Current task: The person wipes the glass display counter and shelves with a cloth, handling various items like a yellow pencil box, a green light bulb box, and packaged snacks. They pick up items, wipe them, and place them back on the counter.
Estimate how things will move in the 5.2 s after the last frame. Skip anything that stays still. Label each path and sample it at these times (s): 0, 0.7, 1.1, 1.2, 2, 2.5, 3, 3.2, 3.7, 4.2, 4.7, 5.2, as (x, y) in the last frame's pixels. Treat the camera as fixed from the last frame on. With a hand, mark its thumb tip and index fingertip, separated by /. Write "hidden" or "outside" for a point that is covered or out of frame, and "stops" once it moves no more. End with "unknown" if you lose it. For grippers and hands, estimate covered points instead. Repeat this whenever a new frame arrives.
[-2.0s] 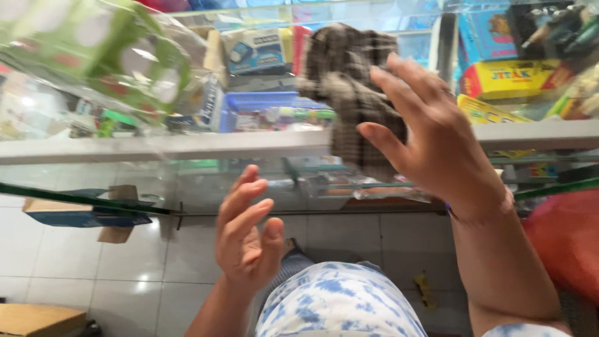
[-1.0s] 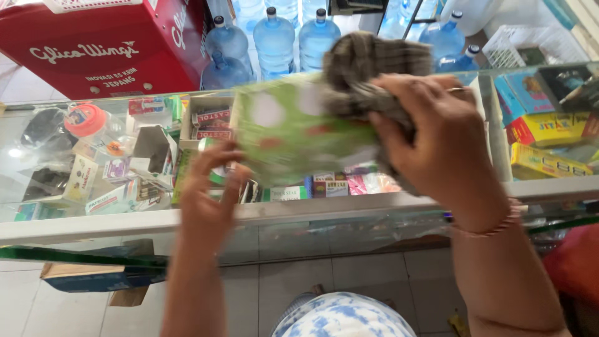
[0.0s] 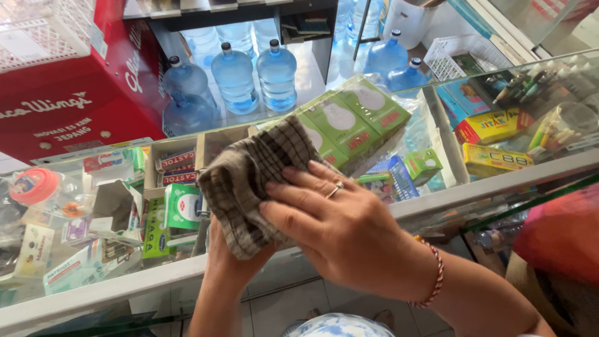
brown checked cloth: (255, 180) (430, 104) (441, 120) (448, 122) (418, 126) (417, 150) (526, 174) (521, 146) (559, 178) (558, 176) (585, 153) (393, 87)
wrapped pack of green light bulb boxes: (337, 131) (323, 141) (344, 154) (347, 159) (357, 157) (364, 143) (393, 144) (387, 135) (357, 127) (424, 123) (417, 133) (408, 127)
left hand: (299, 219)/(242, 155) (307, 216)/(223, 147) (318, 196)/(250, 131) (322, 200)/(260, 134) (318, 179)/(275, 128) (318, 171)/(280, 124) (325, 195)/(314, 131) (308, 171)/(311, 122) (439, 160)/(456, 137) (414, 183)/(420, 181) (404, 195)/(394, 165) (410, 183)/(410, 157)
right hand: (312, 195)/(291, 185) (442, 107)/(440, 99) (445, 156)/(465, 132) (439, 155)/(457, 132) (402, 171)/(393, 135) (399, 194)/(399, 158) (526, 204)/(555, 187) (535, 160)/(552, 141) (590, 188)/(597, 160) (586, 184)/(588, 159) (587, 174)/outside (404, 87)/(386, 67)

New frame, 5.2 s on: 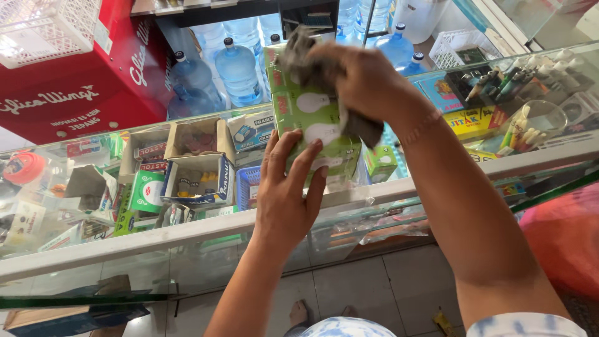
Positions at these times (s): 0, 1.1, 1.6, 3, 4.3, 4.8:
brown checked cloth: (323, 75) (383, 72) (460, 64) (463, 117) stops
wrapped pack of green light bulb boxes: (312, 112) (327, 111) (358, 107) (333, 90) (354, 118) (350, 128)
left hand: (322, 170)/(317, 143) (309, 168)/(307, 150) (320, 180)/(292, 126) (338, 147)/(328, 121) (374, 193)/(373, 166) (384, 249)/(375, 171)
right hand: (335, 75)/(316, 54) (372, 60)/(364, 42) (474, 54)/(482, 33) (358, 181)/(381, 148) (385, 199)/(454, 185) (360, 216)/(458, 180)

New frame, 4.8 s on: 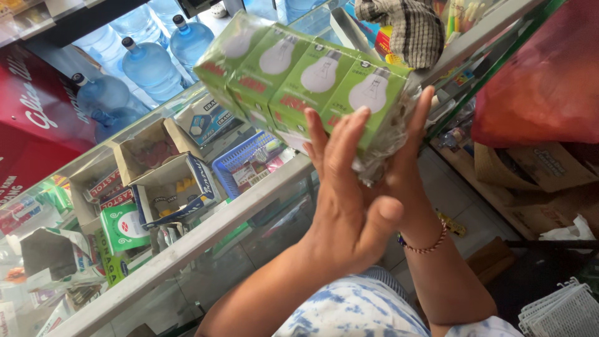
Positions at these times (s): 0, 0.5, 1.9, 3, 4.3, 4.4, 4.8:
wrapped pack of green light bulb boxes: (304, 86) (341, 115) (498, 112) (458, 86) (328, 109) (327, 109) (319, 107)
left hand: (396, 200)/(351, 122) (270, 158)/(207, 123) (438, 132)/(410, 104) (443, 156)/(431, 133) (410, 165)/(396, 148) stops
right hand: (352, 174)/(429, 94) (385, 184)/(451, 94) (511, 159)/(548, 105) (452, 122)/(495, 81) (332, 88)/(332, 82) (331, 85)/(329, 79) (350, 81)/(350, 77)

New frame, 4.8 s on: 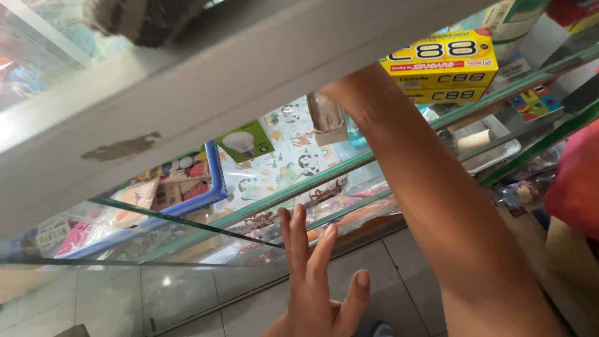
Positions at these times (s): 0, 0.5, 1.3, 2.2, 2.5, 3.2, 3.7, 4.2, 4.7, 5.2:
brown checked cloth: (145, 21) (145, 21) outside outside outside outside stops
wrapped pack of green light bulb boxes: (225, 97) (196, 91) stops
left hand: (361, 272)/(329, 227) outside unknown

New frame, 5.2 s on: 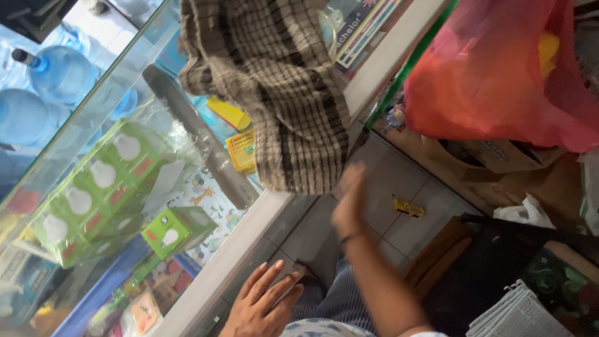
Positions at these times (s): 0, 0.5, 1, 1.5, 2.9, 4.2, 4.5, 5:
brown checked cloth: (276, 94) (276, 94) (276, 94) (276, 94) outside outside outside outside
left hand: (290, 299)/(298, 288) (306, 275)/(314, 272) (367, 205)/(379, 199) (385, 172)/(391, 168) (326, 232)/(313, 208) (304, 198)/(288, 178) (309, 197)/(295, 176) (305, 266)/(300, 242)
right hand: (365, 162)/(350, 181) (319, 185)/(301, 184) (363, 140)/(340, 131) (378, 120)/(356, 111) (450, 10)/outside outside outside outside

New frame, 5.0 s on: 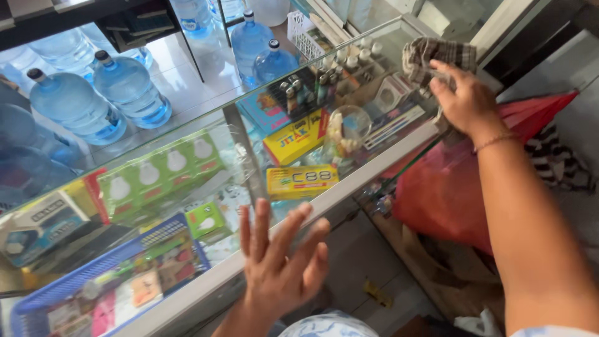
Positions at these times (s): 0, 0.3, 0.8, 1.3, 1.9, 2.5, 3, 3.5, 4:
brown checked cloth: (438, 67) (333, 138) (335, 152) (204, 230) (199, 229) (224, 165) (202, 136) (167, 176) (172, 185)
left hand: (316, 247)/(320, 227) (259, 329)/(260, 321) outside outside outside outside outside outside unknown
right hand: (428, 82)/(426, 64) (329, 176)/(326, 163) (316, 187)/(318, 179) (152, 301)/(154, 283) (141, 293)/(143, 272) (157, 193)/(170, 147) (134, 173)/(146, 133) (115, 216)/(120, 172) (148, 233)/(147, 188)

